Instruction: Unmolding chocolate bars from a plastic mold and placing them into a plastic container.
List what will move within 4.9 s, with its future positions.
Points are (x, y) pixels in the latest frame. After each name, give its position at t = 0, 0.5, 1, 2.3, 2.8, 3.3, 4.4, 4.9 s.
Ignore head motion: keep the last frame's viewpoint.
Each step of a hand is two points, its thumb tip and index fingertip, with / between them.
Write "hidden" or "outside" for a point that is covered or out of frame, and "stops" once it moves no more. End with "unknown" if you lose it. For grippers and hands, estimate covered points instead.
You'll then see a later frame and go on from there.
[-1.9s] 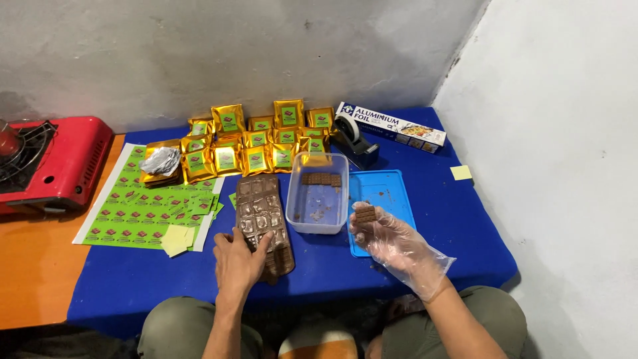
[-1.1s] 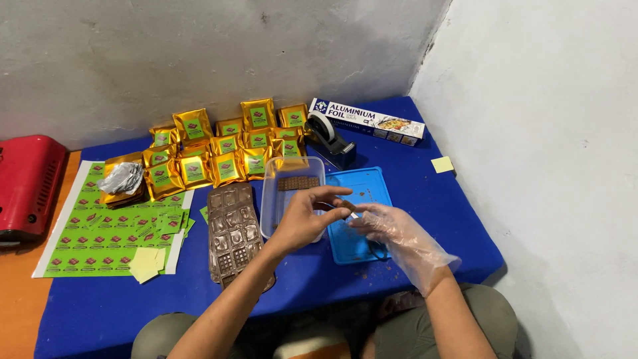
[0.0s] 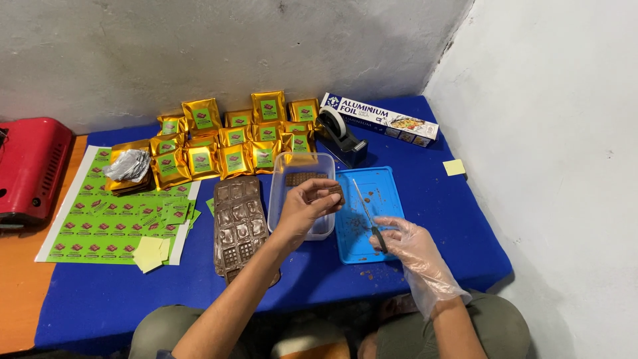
left hand: (338, 197)/(337, 186) (343, 190)/(340, 178) (343, 191)/(340, 179) (344, 197)/(344, 186) (349, 201)/(349, 191) (342, 189)/(339, 179) (341, 192)/(341, 182) (346, 197)/(348, 187)
right hand: (367, 238)/(372, 220) (367, 240)/(365, 228) (358, 250)/(357, 233) (363, 249)/(354, 232) (365, 239)/(356, 233) (360, 248)/(362, 228) (358, 252)/(353, 234) (362, 250)/(355, 234)

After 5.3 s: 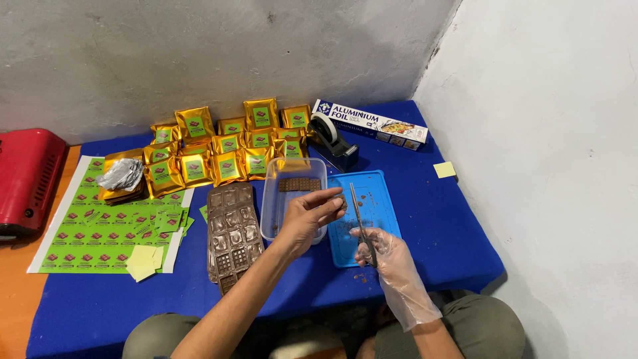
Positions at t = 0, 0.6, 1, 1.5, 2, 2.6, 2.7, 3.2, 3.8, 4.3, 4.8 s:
small chocolate bar: (339, 202) (331, 192) (331, 192) (332, 193) (340, 203) (335, 202) (331, 199) (332, 195) (332, 194) (337, 199) (336, 202)
left hand: (339, 203)/(341, 191) (330, 195)/(327, 185) (330, 195)/(326, 186) (332, 196)/(330, 186) (340, 205)/(340, 195) (334, 197)/(333, 188) (332, 194)/(331, 184) (328, 194)/(324, 188) (330, 195)/(328, 187) (335, 201)/(335, 193) (338, 200)/(336, 188)
right hand: (356, 247)/(352, 235) (351, 255)/(346, 240) (350, 257)/(346, 241) (356, 260)/(346, 239) (353, 253)/(348, 237) (350, 254)/(351, 236) (352, 253)/(353, 236) (351, 256)/(345, 240) (353, 258)/(345, 241) (352, 256)/(347, 239) (351, 248)/(352, 232)

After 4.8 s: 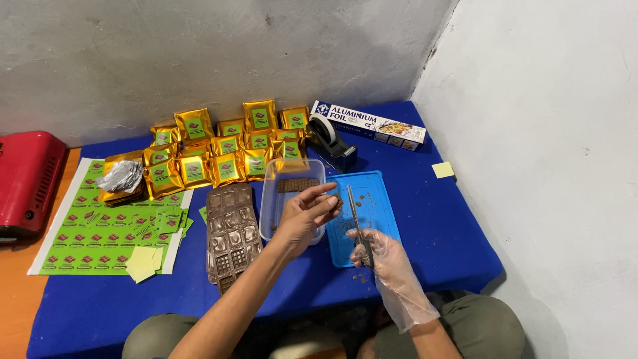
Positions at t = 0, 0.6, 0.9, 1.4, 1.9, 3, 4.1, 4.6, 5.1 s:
small chocolate bar: (335, 202) (329, 193) (330, 193) (331, 195) (337, 201) (334, 203) (274, 187) (284, 191) (287, 190)
left hand: (336, 200)/(335, 188) (328, 196)/(325, 187) (329, 196)/(324, 187) (330, 197)/(326, 189) (337, 204)/(334, 195) (335, 202)/(334, 194) (275, 188)/(273, 177) (277, 195)/(274, 185) (258, 184)/(252, 172)
right hand: (350, 248)/(352, 232) (348, 258)/(345, 241) (348, 259)/(344, 242) (353, 259)/(344, 242) (355, 258)/(346, 239) (352, 251)/(347, 238) (384, 246)/(371, 235) (275, 199)/(284, 185) (283, 195)/(284, 188)

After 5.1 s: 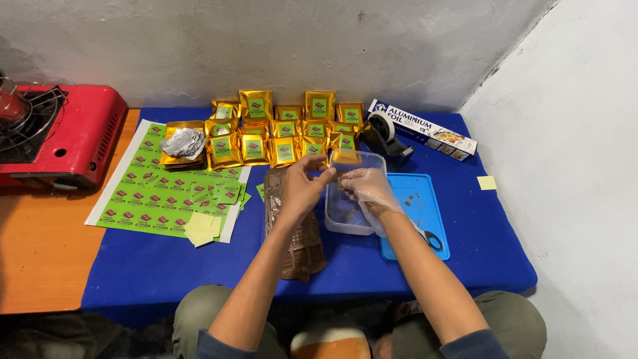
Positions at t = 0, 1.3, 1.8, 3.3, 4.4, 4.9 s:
clear plastic chocolate mold: (282, 214) (282, 214) (294, 212) (295, 231) stops
left hand: (332, 170)/(325, 157) (318, 170)/(310, 158) (300, 206)/(287, 193) (311, 245)/(289, 233) (318, 240)/(306, 245) (320, 239)/(305, 246)
right hand: (343, 184)/(343, 178) (338, 185)/(343, 180) (372, 212)/(369, 212) (322, 252)/(316, 247) (327, 245)/(332, 264) (327, 246)/(331, 261)

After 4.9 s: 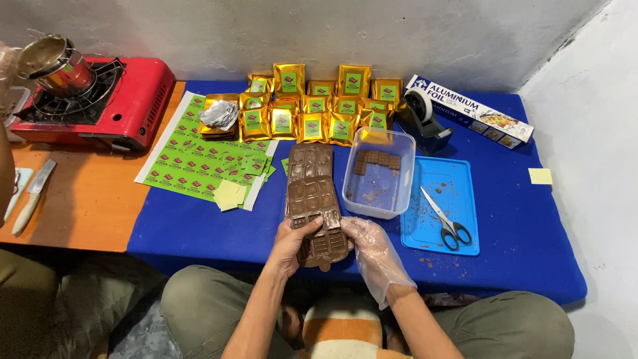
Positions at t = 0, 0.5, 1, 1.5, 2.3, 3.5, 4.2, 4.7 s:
small chocolate bar: (332, 219) (331, 222) (331, 223) (330, 223) (332, 220) (402, 196) (422, 178) (413, 174)
left hand: (331, 213)/(317, 219) (334, 217)/(321, 215) (335, 216)/(322, 215) (331, 218)/(322, 216) (330, 217)/(319, 216) (407, 204)/(401, 189) (431, 182)/(430, 170) (422, 180)/(421, 168)
right hand: (335, 220)/(338, 235) (338, 219)/(335, 227) (334, 222)/(332, 217) (342, 225)/(334, 207) (343, 224)/(328, 213) (407, 201)/(402, 204) (456, 233)/(455, 220) (446, 239)/(448, 220)

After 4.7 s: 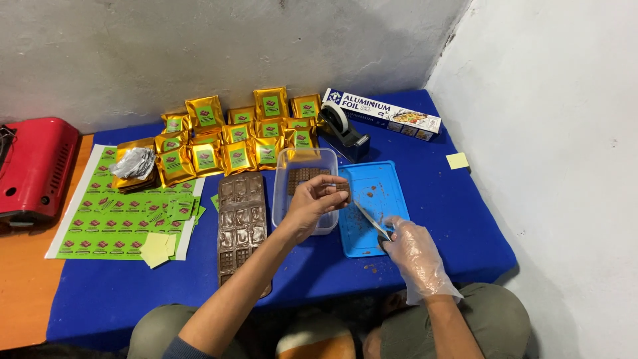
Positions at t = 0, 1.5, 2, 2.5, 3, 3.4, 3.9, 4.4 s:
black-handled scissors: (377, 225) (359, 223) (361, 222) (363, 221) (359, 223) (359, 223) (362, 222) (365, 218)
left hand: (347, 194)/(345, 182) (342, 185)/(338, 175) (347, 190)/(343, 179) (348, 192)/(344, 180) (341, 185)/(338, 176) (344, 190)/(341, 180) (349, 197)/(346, 186) (337, 182)/(334, 169)
right hand: (386, 244)/(384, 224) (350, 247)/(352, 227) (350, 244)/(355, 226) (353, 241)/(357, 225) (350, 246)/(354, 228) (349, 247)/(355, 228) (352, 240)/(357, 226) (355, 238)/(360, 223)

